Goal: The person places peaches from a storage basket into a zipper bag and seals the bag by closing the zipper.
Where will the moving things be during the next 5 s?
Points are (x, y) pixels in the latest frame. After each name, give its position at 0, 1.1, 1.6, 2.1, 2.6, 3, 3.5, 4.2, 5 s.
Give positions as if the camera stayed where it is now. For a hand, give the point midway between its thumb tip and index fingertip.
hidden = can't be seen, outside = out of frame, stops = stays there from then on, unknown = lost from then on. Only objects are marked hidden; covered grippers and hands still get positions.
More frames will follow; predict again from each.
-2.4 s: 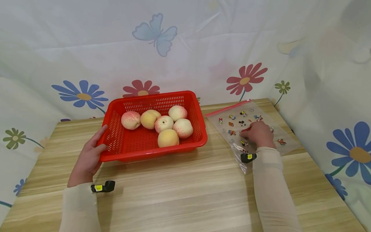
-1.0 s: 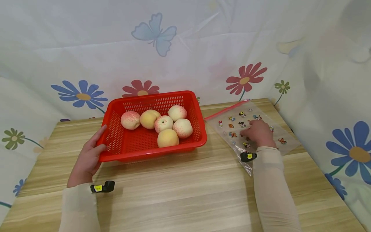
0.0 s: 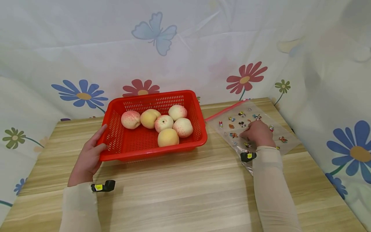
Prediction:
right hand: (239, 135) (239, 130) (239, 130) (239, 130) (239, 126) (237, 132) (236, 133) (238, 129) (237, 134)

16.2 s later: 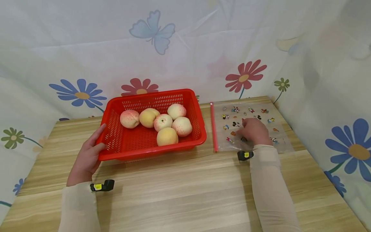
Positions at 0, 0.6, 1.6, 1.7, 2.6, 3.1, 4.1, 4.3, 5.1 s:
right hand: (234, 130) (233, 133) (232, 129) (232, 129) (232, 129) (230, 127) (219, 125) (218, 125) (212, 127)

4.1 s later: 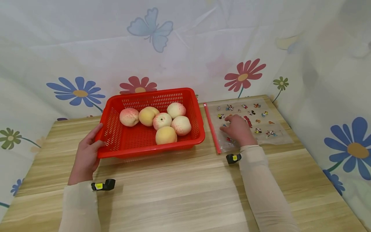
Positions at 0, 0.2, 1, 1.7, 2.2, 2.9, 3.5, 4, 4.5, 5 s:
left hand: (102, 130) (102, 130) (102, 130) (102, 130) (102, 130) (103, 130) (102, 129) (99, 127) (109, 123) (134, 121)
right hand: (219, 124) (217, 124) (211, 126) (209, 128) (209, 129) (209, 130) (209, 129) (211, 126) (213, 122) (214, 119)

